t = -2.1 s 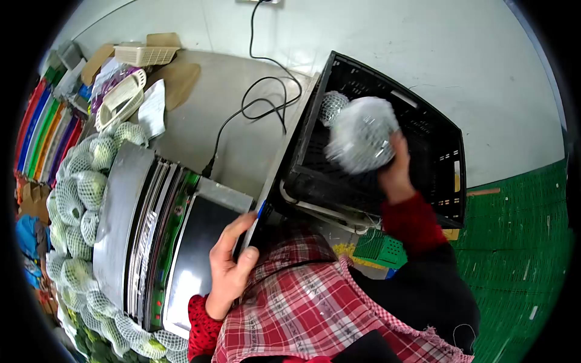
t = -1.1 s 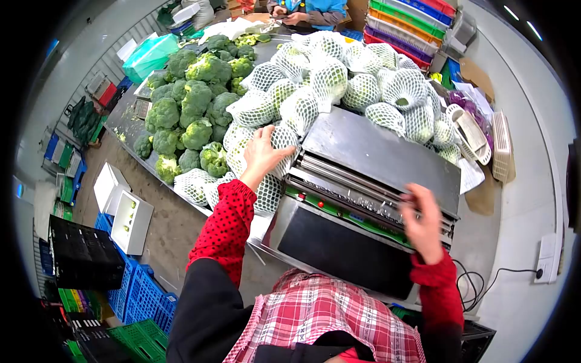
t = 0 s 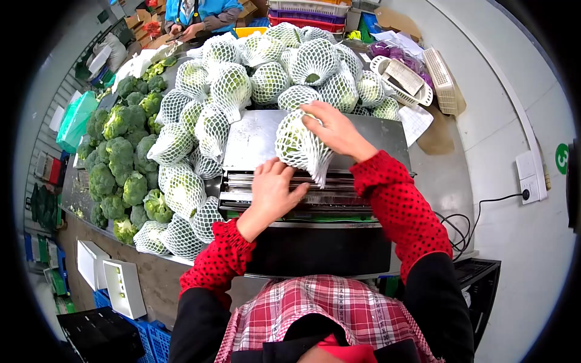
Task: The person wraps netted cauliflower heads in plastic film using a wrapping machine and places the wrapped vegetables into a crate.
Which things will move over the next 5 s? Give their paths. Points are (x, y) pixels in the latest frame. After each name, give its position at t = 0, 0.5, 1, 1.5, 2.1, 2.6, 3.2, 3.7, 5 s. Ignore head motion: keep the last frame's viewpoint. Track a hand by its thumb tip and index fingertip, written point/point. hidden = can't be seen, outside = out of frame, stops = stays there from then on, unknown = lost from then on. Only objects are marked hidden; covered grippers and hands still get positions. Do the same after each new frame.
netted vegetable head: (302, 143) (304, 138) (304, 138) (311, 187) (304, 243) (309, 294) (320, 337) (441, 223) hidden
netted vegetable head: (231, 89) (231, 89) (231, 89) (231, 89) (231, 89) (231, 89) (231, 89) (228, 83) (316, 147)
left hand: (302, 185)/(291, 169) (256, 187)/(246, 193) (242, 118)/(241, 117) (273, 202)/(276, 175) (240, 262)/(247, 270) (297, 282)/(299, 277) (336, 311)/(351, 316) (256, 105)/(224, 90) (258, 167)/(241, 161)
right hand: (309, 123)/(309, 108) (362, 192)/(368, 196) (344, 112)/(349, 113) (339, 210)/(331, 181) (360, 243)/(351, 250) (317, 288)/(313, 284) (338, 302)/(332, 287) (456, 228)/(456, 226) (378, 165)/(385, 168)

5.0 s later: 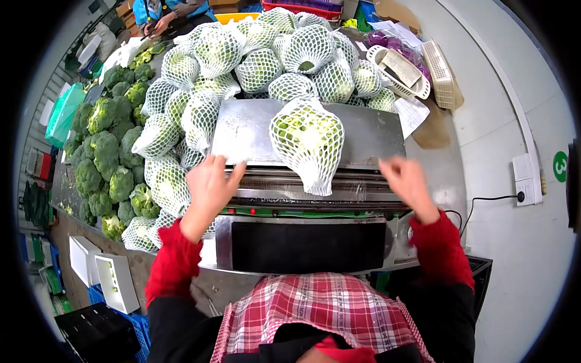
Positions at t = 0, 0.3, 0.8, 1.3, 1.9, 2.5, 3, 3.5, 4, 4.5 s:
netted vegetable head: (307, 141) (307, 141) (316, 125) (307, 238) (296, 248) (309, 303) (325, 303) (443, 177) (434, 188) (434, 188)
netted vegetable head: (309, 49) (309, 49) (309, 49) (309, 49) (309, 49) (309, 49) (309, 49) (309, 49) (280, 32) (306, 133)
left hand: (246, 162)/(228, 156) (241, 189)/(235, 194) (279, 117)/(291, 105) (283, 255)/(279, 216) (207, 265)/(211, 270) (312, 285)/(306, 281) (313, 295)/(328, 283) (321, 87)/(308, 56) (287, 31)/(278, 25) (286, 142)/(288, 156)
right hand: (375, 162)/(381, 165) (364, 190)/(371, 197) (349, 129)/(347, 115) (346, 243)/(342, 218) (354, 239)/(349, 248) (309, 288)/(304, 284) (364, 294)/(339, 280) (460, 173)/(453, 174) (386, 102)/(393, 89) (330, 125)/(333, 105)

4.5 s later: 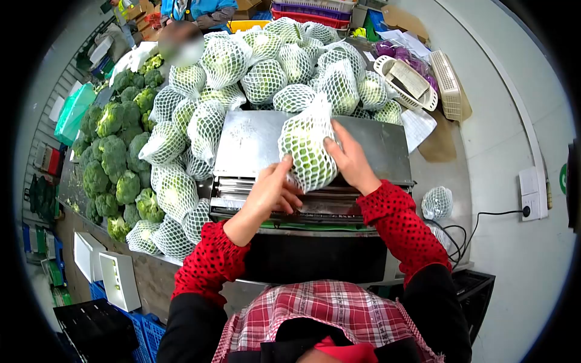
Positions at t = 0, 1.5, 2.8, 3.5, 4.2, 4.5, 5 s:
netted vegetable head: (309, 147) (304, 249) (276, 360) (382, 268) (426, 167) stops
netted vegetable head: (294, 98) (294, 98) (294, 98) (294, 98) (302, 91) (298, 88) (305, 92)
left hand: (286, 157)/(289, 170) (274, 268)/(281, 240) (312, 362)/(322, 338) (376, 330)/(405, 283) (292, 81)/(291, 71) (296, 92)/(289, 70) (291, 68)/(279, 70)
right hand: (331, 141)/(336, 120) (335, 273)/(327, 255) (299, 355)/(283, 344) (440, 265)/(400, 232) (394, 125)/(407, 104) (315, 102)/(317, 70) (318, 68)/(317, 58)

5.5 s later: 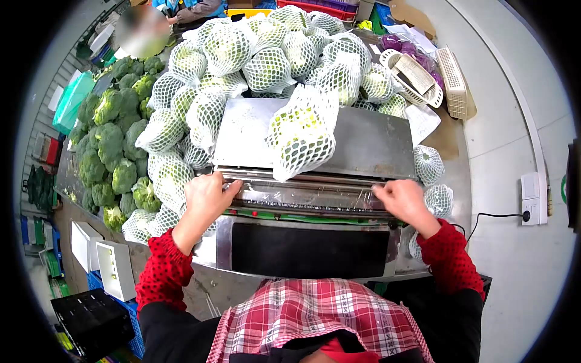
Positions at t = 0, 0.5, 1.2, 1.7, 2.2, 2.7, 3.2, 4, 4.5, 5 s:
netted vegetable head: (302, 134) (302, 134) (312, 161) (295, 251) (281, 295) (307, 343) (304, 354) (436, 186) hidden hidden
netted vegetable head: (340, 80) (340, 80) (340, 80) (340, 80) (340, 80) (340, 80) (340, 80) (340, 80) (330, 59) (314, 143)
left hand: (240, 179)/(220, 182) (211, 178)/(207, 187) (279, 189)/(284, 146) (243, 273)/(251, 262) (231, 282)/(232, 286) (306, 314)/(305, 307) (276, 341)/(329, 340) (328, 161)/(314, 134) (317, 54)/(313, 60) (262, 133)/(251, 146)
right hand: (374, 185)/(389, 193) (389, 211)/(393, 224) (348, 184)/(344, 154) (342, 271)/(333, 268) (346, 282)/(345, 292) (303, 292)/(301, 300) (321, 329)/(307, 303) (444, 168)/(456, 167) (358, 55)/(353, 52) (360, 144)/(363, 137)

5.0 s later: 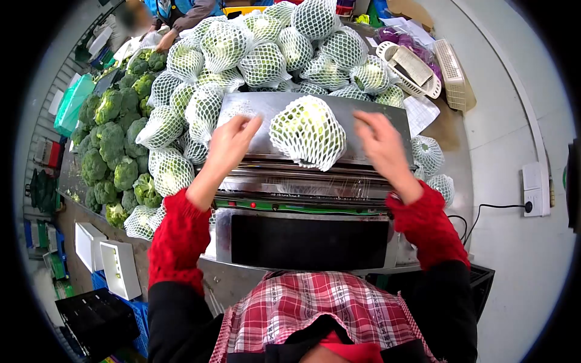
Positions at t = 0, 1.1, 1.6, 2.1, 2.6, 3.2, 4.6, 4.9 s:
netted vegetable head: (308, 132) (308, 135) (296, 231) (286, 278) (321, 349) (347, 285) (439, 179) (439, 179)
netted vegetable head: (315, 17) (315, 17) (315, 17) (315, 17) (315, 17) (315, 17) (306, 118) (312, 129)
left hand: (257, 124)/(247, 138) (273, 143)/(285, 116) (238, 249)/(246, 240) (248, 271)/(248, 276) (317, 334)/(312, 325) (344, 289)/(371, 269) (285, 110)/(277, 96) (248, 153)/(234, 140)
right hand: (354, 132)/(357, 125) (337, 148)/(332, 123) (358, 249)/(333, 248) (335, 279)/(331, 285) (300, 309)/(297, 308) (386, 283)/(385, 258) (320, 142)/(320, 135) (363, 179)/(372, 166)

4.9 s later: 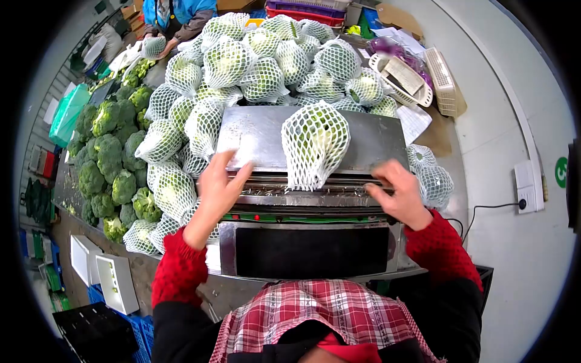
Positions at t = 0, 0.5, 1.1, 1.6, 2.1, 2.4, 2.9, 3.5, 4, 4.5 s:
netted vegetable head: (315, 142) (315, 142) (311, 125) (292, 256) (291, 296) (303, 301) (321, 313) (454, 213) (458, 202) (458, 202)
netted vegetable head: (365, 88) (365, 88) (365, 88) (365, 88) (365, 88) (365, 88) (365, 88) (365, 88) (362, 85) (321, 140)
left hand: (252, 167)/(237, 154) (222, 193)/(220, 202) (278, 128)/(291, 109) (248, 257)/(267, 266) (232, 291)/(237, 299) (306, 294)/(306, 284) (318, 321)/(330, 287) (337, 210)/(336, 201) (356, 189)/(352, 174) (306, 139)/(296, 124)
right hand: (364, 189)/(372, 176) (408, 204)/(409, 216) (338, 147)/(337, 113) (357, 252)/(336, 266) (354, 286)/(350, 297) (306, 282)/(304, 276) (358, 305)/(345, 292) (468, 202)/(471, 206) (366, 87)/(374, 88) (342, 134)/(342, 128)

